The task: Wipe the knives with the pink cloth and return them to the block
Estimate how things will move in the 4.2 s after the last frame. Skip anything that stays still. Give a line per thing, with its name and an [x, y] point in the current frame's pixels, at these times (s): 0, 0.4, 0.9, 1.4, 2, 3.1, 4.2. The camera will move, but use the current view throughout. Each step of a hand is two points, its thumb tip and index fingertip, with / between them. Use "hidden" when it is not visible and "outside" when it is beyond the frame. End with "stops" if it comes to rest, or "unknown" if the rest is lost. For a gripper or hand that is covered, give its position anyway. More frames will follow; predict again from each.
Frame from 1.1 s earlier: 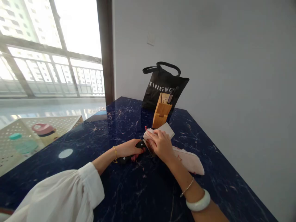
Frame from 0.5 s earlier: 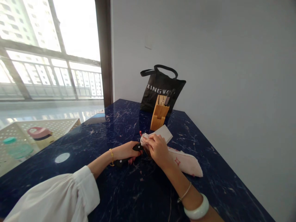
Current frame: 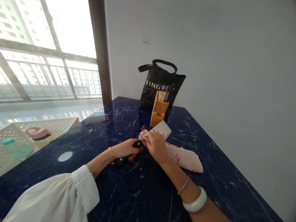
pink cloth: [184, 158] [185, 158] [185, 159] [187, 160] [189, 159] [188, 161] [194, 164]
right hand: [147, 139]/[146, 138] [147, 142]/[146, 141] [150, 143]/[149, 140] [153, 136]/[151, 131] [162, 131]/[161, 125] [148, 146]/[148, 145] [155, 154]/[153, 154]

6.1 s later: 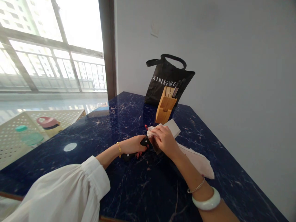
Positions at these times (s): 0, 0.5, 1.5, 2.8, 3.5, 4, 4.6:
pink cloth: [194, 160] [195, 161] [198, 162] [185, 158] [199, 161] [197, 164] [199, 165]
right hand: [155, 135]/[150, 132] [154, 135]/[150, 133] [158, 136]/[155, 136] [176, 135]/[174, 132] [164, 128]/[161, 127] [168, 128]/[164, 124] [157, 139]/[154, 135]

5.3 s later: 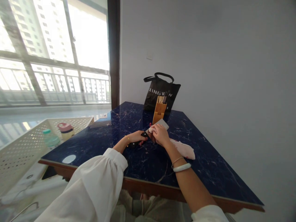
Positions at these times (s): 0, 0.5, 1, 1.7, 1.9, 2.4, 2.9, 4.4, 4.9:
black-handled cleaver: [149, 133] [150, 133] [149, 134] [152, 135] [152, 135] [151, 134] [152, 128] [156, 123] [154, 124]
pink cloth: [183, 149] [183, 150] [181, 148] [185, 149] [185, 149] [183, 149] [183, 151] [177, 149] [168, 146]
left hand: [147, 140]/[147, 139] [147, 140]/[147, 139] [146, 141]/[147, 139] [146, 142]/[147, 140] [146, 142]/[147, 140] [146, 141]/[147, 140] [146, 140]/[146, 138] [145, 135]/[145, 131] [150, 140]/[150, 140]
right hand: [154, 132]/[152, 130] [155, 131]/[153, 129] [154, 130]/[151, 127] [163, 127]/[161, 123] [164, 127]/[163, 123] [158, 129]/[155, 127] [152, 136]/[152, 134] [157, 124]/[157, 127] [157, 125]/[157, 126]

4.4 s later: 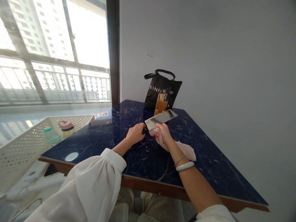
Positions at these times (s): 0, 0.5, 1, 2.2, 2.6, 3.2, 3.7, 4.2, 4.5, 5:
black-handled cleaver: [156, 121] [154, 122] [151, 119] [155, 129] [152, 128] [152, 129] [150, 129] [150, 130] [150, 128] [150, 127]
pink cloth: [178, 147] [169, 144] [168, 140] [186, 146] [185, 145] [182, 144] stops
left hand: [145, 133]/[146, 128] [150, 138]/[151, 138] [149, 135]/[147, 135] [146, 140]/[148, 142] [146, 139]/[148, 141] [149, 140]/[145, 143] [150, 139]/[143, 143] [151, 138]/[144, 142] [150, 137]/[144, 141] [150, 136]/[146, 139]
right hand: [157, 122]/[157, 125] [158, 123]/[157, 124] [161, 123]/[160, 123] [179, 123]/[180, 121] [168, 123]/[169, 115] unknown

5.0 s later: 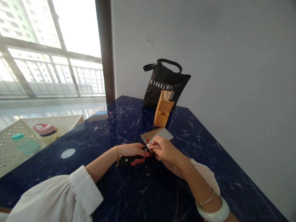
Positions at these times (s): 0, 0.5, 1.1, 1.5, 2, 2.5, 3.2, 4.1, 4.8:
black-handled cleaver: [151, 139] [152, 142] [148, 143] [147, 145] [147, 138] [148, 138] [146, 139] [149, 145] [144, 141]
pink cloth: [196, 170] [189, 168] [191, 156] [184, 159] [184, 163] [178, 165] [192, 173] [187, 179] [167, 168]
left hand: [152, 155]/[146, 158] [152, 157]/[144, 159] [150, 156]/[142, 160] [150, 154]/[144, 159] [138, 129]/[146, 148] [142, 133]/[140, 148] [133, 160]/[140, 152] [125, 136]/[139, 150] [137, 155]/[143, 149]
right hand: [153, 147]/[153, 149] [171, 138]/[169, 139] [156, 132]/[155, 133] [146, 138]/[144, 139] [147, 148]/[142, 147] [142, 152]/[136, 150] [182, 143]/[171, 142] [139, 159]/[133, 158] [147, 143]/[145, 142]

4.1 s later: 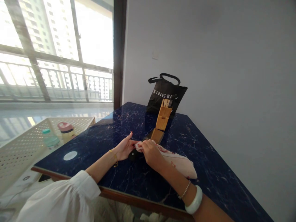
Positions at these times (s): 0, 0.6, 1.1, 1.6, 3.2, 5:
black-handled cleaver: [152, 140] [148, 137] [149, 138] [149, 139] [172, 95] [165, 99]
pink cloth: [178, 162] [165, 159] [168, 155] [172, 151] [172, 148] [172, 148]
left hand: [134, 132]/[144, 143] [143, 145]/[146, 143] [144, 149]/[147, 142] [141, 147]/[144, 141] [141, 120]/[144, 119] [140, 134]/[145, 134]
right hand: [143, 149]/[139, 148] [150, 140]/[148, 139] unknown

